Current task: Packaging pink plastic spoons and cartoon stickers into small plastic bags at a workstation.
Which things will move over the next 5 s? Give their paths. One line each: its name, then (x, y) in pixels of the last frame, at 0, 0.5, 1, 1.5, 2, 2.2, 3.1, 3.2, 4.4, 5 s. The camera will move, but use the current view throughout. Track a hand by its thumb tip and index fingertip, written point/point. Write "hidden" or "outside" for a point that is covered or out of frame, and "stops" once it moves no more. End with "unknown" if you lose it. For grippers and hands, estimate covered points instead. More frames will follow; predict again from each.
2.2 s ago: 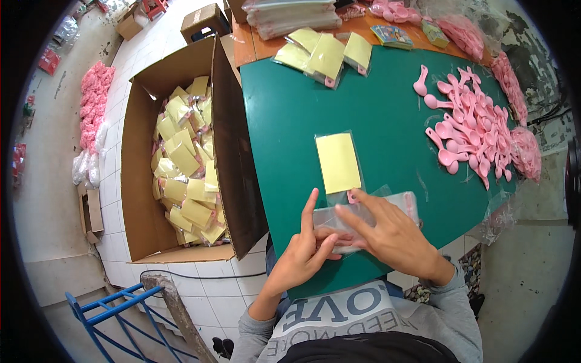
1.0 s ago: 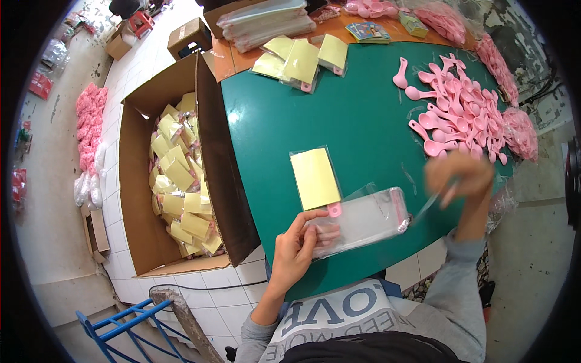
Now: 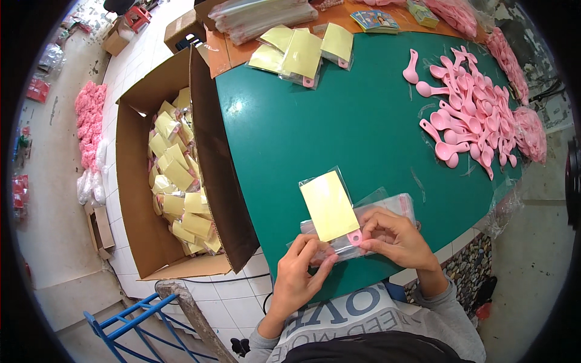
clear packet with yellow-backed sticker and pink spoon: (331, 211) (330, 208) (309, 96) (314, 86) stops
pink plastic spoon: (437, 139) (437, 139) (435, 129) (433, 119) (404, 144) (397, 165) (345, 206) (339, 204) (300, 218) (336, 210)
small clear plastic bag: hidden hidden (348, 234) (347, 210) (359, 189) (356, 194) (349, 192) (345, 189) (319, 193) (353, 196)
cartoon sticker card with yellow back: hidden hidden hidden hidden hidden hidden hidden hidden (363, 57) (389, 173)
left hand: (331, 254)/(327, 247) (324, 246)/(315, 239) (322, 156)/(305, 129) (349, 191)/(347, 184) (351, 191)/(341, 168) (351, 190)/(342, 168) (351, 172)/(360, 177) (343, 170)/(356, 174) (304, 176)/(323, 177) (342, 171)/(349, 171)
right hand: (362, 244)/(364, 237) (359, 224)/(362, 217) (410, 150)/(411, 129) (451, 118)/(450, 98) (427, 140)/(429, 124) (425, 150)/(424, 132) (398, 204)/(377, 174) (385, 219)/(359, 187) (386, 43)/(378, 33) (416, 160)/(411, 145)

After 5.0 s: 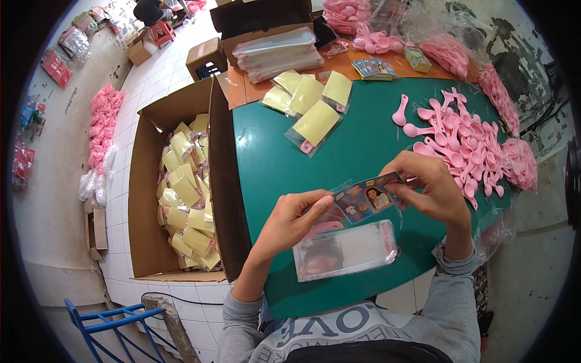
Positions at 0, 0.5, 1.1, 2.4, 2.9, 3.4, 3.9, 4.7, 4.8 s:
pink plastic spoon: (322, 228) (329, 227) (337, 225) hidden (344, 249) (345, 253) (353, 258) (358, 243) (362, 229)
small clear plastic bag: (334, 211) (352, 219) (347, 215) (335, 219) (332, 232) (331, 237) (330, 236) (335, 215) (337, 198)
cartoon sticker card with yellow back: (368, 198) (354, 214) (343, 208) (336, 212) (330, 217) (329, 225) (328, 231) (334, 210) (336, 193)
left hand: (330, 196)/(337, 198) (350, 211)/(349, 179) (306, 221)/(295, 177) (321, 258)/(321, 227) (317, 256)/(332, 240) (314, 266)/(334, 253) (328, 269)/(325, 263) (323, 250)/(320, 220) (324, 235)/(320, 204)
right hand: (392, 187)/(386, 175) (361, 221)/(366, 209) (367, 212)/(363, 204) (334, 276)/(337, 268) (467, 116)/(465, 133) (352, 269)/(354, 259) (360, 257)/(359, 255) (367, 239)/(362, 217) (377, 227)/(372, 204)

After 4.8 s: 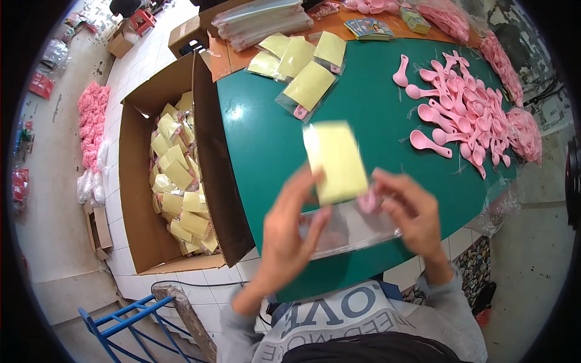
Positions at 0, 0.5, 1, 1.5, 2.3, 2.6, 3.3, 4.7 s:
pink plastic spoon: (367, 201) (368, 109) stops
small clear plastic bag: (338, 168) (343, 99) stops
cartoon sticker card with yellow back: (336, 162) (339, 96) stops
pink plastic spoon: (429, 144) (426, 155) (408, 201) (409, 179) (394, 185) (325, 172) (307, 199) (334, 206)
small clear plastic bag: hidden (363, 220) (356, 206) (356, 201) (376, 192) (343, 170) (318, 177) (350, 189)
cartoon sticker card with yellow back: hidden hidden hidden hidden hidden hidden (366, 32) (374, 181)
left hand: (326, 210)/(319, 176) (365, 203)/(366, 193) (355, 196)/(347, 190) (357, 196)/(344, 179) (363, 183)/(371, 184) (324, 140)/(342, 141) (293, 158)/(317, 154) (351, 172)/(353, 165)
right hand: (383, 199)/(377, 174) (439, 160)/(440, 152) (433, 187)/(430, 180) (435, 173)/(451, 157) (413, 184)/(433, 156) (374, 227)/(352, 160) (375, 26)/(387, 23) (399, 173)/(388, 156)

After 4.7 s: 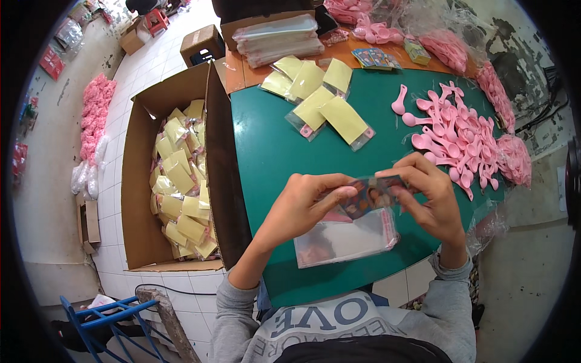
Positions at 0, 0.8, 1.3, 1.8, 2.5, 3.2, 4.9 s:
pink plastic spoon: (334, 217) (352, 227) (345, 227) (353, 243) (346, 244) (348, 249) (342, 247)
small clear plastic bag: (350, 201) (350, 220) (351, 218) (355, 232) (328, 227) (339, 220) (336, 227)
cartoon sticker card with yellow back: (371, 195) (366, 214) (353, 214) (352, 228) (326, 217) (340, 208) (336, 215)
left hand: (351, 187)/(353, 181) (367, 216)/(349, 209) (332, 216)/(324, 201) (327, 243)/(329, 203) (324, 254)/(301, 209) (337, 264)/(309, 223) (326, 260)/(331, 272)
right hand: (394, 189)/(385, 174) (374, 218)/(378, 206) (378, 218)/(387, 211) (371, 232)/(379, 225) (343, 237)/(337, 217) (349, 232)/(355, 208) (347, 281)/(347, 274)

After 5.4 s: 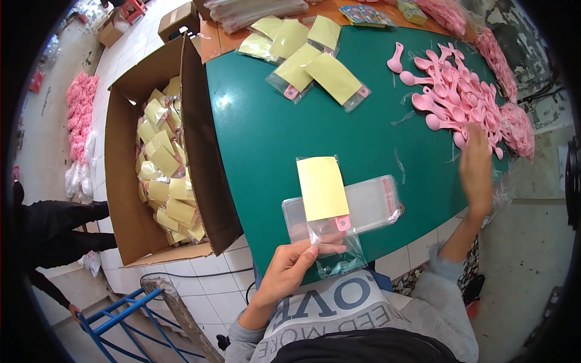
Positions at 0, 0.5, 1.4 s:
pink plastic spoon: (342, 222) (346, 232) (347, 243)
cartoon sticker card with yellow back: (322, 188) (324, 198) (323, 209)
left hand: (315, 243)/(339, 245) (315, 257)/(312, 241) (318, 257)/(309, 237)
right hand: (457, 149)/(455, 129) (355, 246)/(359, 236) (353, 237)/(352, 214)

